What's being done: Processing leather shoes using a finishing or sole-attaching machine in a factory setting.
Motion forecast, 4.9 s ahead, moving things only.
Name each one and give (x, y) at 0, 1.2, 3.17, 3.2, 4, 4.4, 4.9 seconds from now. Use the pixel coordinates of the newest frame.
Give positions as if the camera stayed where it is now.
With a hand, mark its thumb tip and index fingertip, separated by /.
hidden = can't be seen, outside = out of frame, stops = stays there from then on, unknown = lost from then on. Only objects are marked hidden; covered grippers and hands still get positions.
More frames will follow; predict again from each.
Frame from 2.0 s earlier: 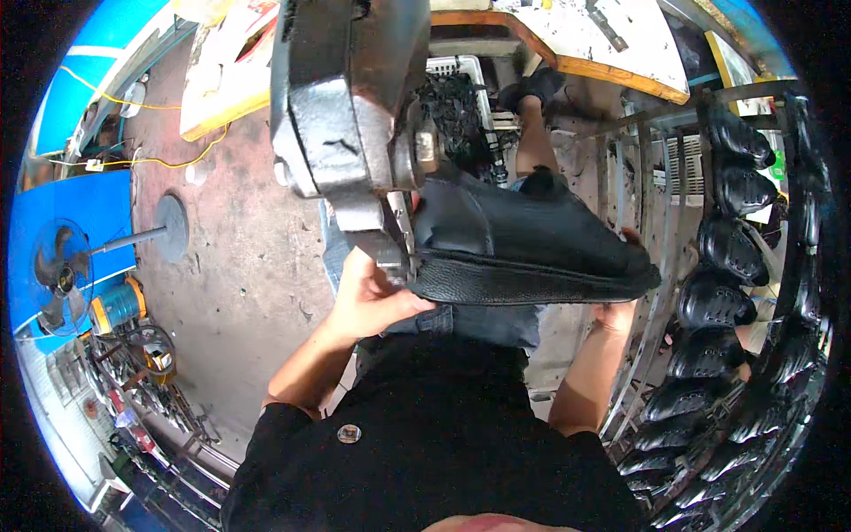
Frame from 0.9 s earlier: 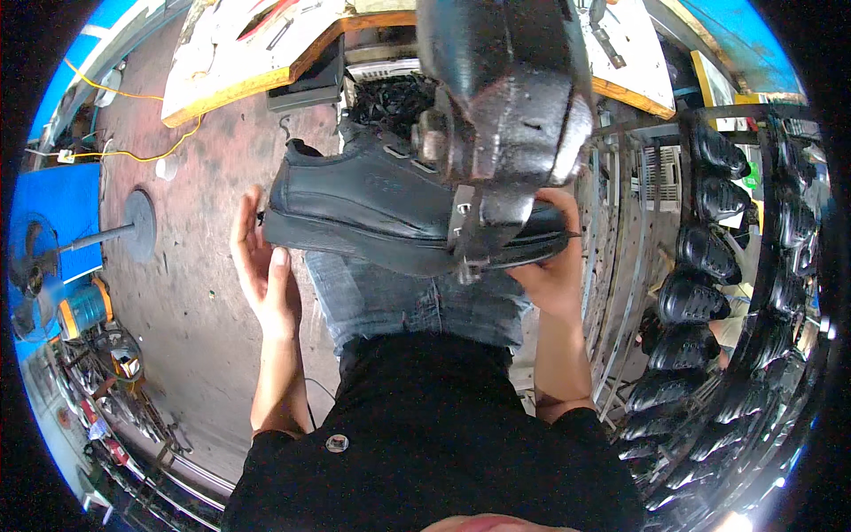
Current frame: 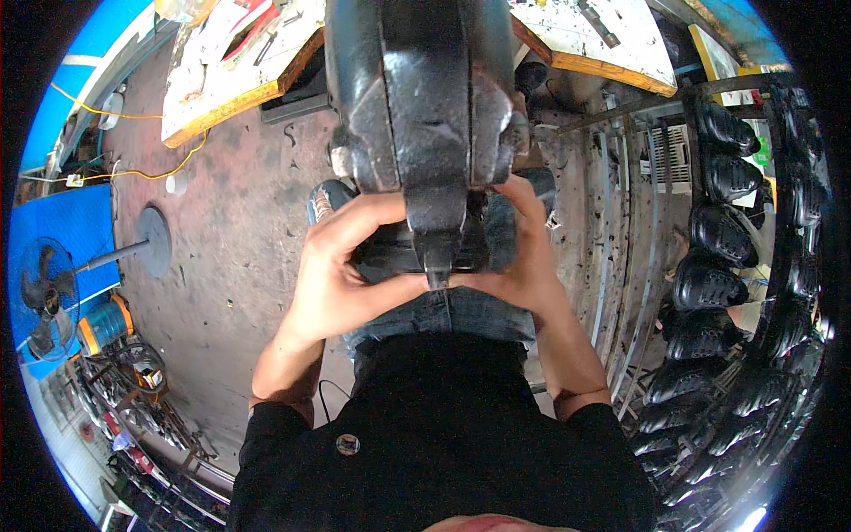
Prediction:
black leather shoe: (399, 246) (562, 226) (440, 254) (440, 254) (456, 238) (460, 235) (509, 239)
left hand: (429, 273)/(425, 212) (380, 262)/(375, 209) (410, 309)/(371, 244) (404, 304)/(369, 240) (423, 299)/(392, 234) (421, 299)/(385, 230) (436, 289)/(376, 217)
right hand: (451, 277)/(476, 185) (618, 277)/(675, 154) (455, 296)/(456, 225) (458, 297)/(458, 226) (502, 284)/(498, 209) (505, 287)/(498, 213) (595, 284)/(564, 203)

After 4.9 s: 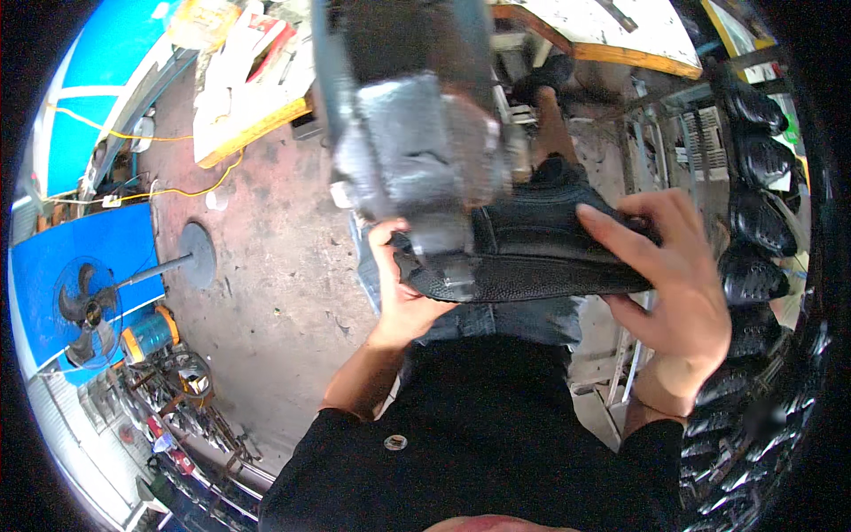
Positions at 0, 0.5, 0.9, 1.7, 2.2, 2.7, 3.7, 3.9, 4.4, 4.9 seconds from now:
black leather shoe: hidden hidden hidden hidden (569, 242) (550, 241) (500, 257) (490, 256) (512, 237) (574, 231)
left hand: (471, 296)/(406, 229) (490, 272)/(500, 219) (488, 288)/(501, 258) (517, 290)/(528, 229) (501, 324)/(453, 189) (391, 294)/(368, 203) (468, 295)/(472, 211) (452, 287)/(447, 224) (465, 304)/(456, 212) (427, 269)/(411, 211)

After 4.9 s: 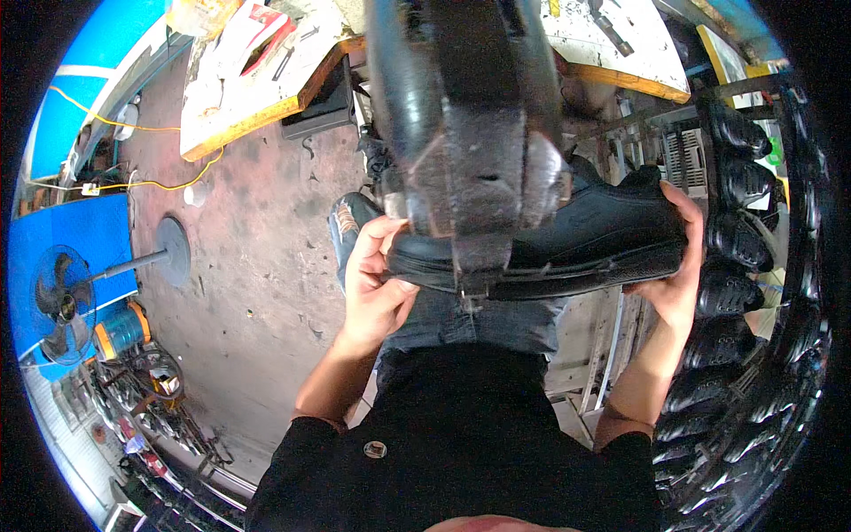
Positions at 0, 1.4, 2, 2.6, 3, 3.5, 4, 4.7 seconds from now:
black leather shoe: (565, 242) (494, 270) (479, 265) (492, 249) (491, 252) (550, 259) (586, 264) hidden
left hand: (421, 276)/(404, 217) (449, 305)/(429, 225) (444, 320)/(401, 245) (465, 318)/(437, 241) (459, 318)/(425, 237) (478, 307)/(425, 214) (482, 290)/(478, 193) (439, 250)/(442, 220)
right hand: (616, 294)/(665, 191) (478, 314)/(522, 193) (506, 306)/(527, 218) (516, 301)/(542, 212) (533, 301)/(550, 210) (627, 307)/(631, 208) (644, 342)/(677, 286) unknown

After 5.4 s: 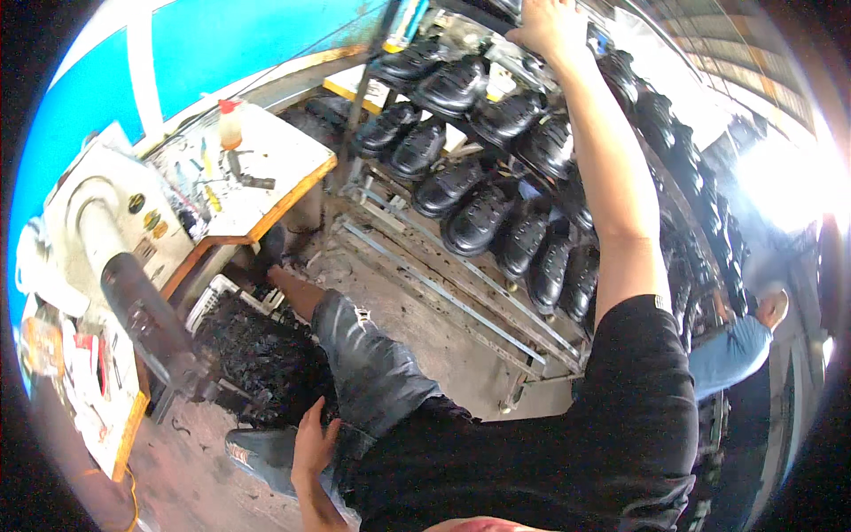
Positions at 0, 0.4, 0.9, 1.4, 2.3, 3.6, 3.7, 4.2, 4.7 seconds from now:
black leather shoe: hidden hidden (368, 328) (334, 347) (255, 409) (311, 349) (315, 339) (328, 337) (322, 328)
left hand: (338, 423)/(322, 399) (342, 414)/(332, 391) (292, 423)/(273, 368) (325, 419)/(255, 387) (249, 480)/(179, 471) (297, 424)/(255, 397) (277, 422)/(249, 402) (318, 409)/(278, 387) (278, 428)/(242, 411)
right hand: (514, 27)/outside (595, 19)/(617, 13) (445, 328)/(427, 274) (410, 302)/(387, 272) (316, 394)/(279, 348) (374, 333)/(337, 271) (384, 313)/(348, 241) (390, 308)/(361, 247) (398, 318)/(359, 223)

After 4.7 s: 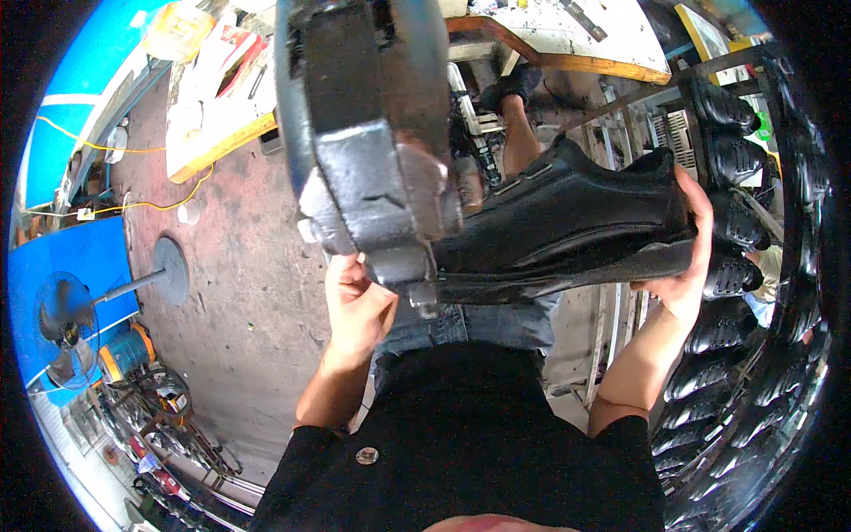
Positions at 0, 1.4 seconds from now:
black leather shoe: (552, 229) (434, 275)
left hand: (396, 272)/(372, 221) (426, 306)/(409, 217)
right hand: (622, 298)/(674, 171) (451, 317)/(456, 193)

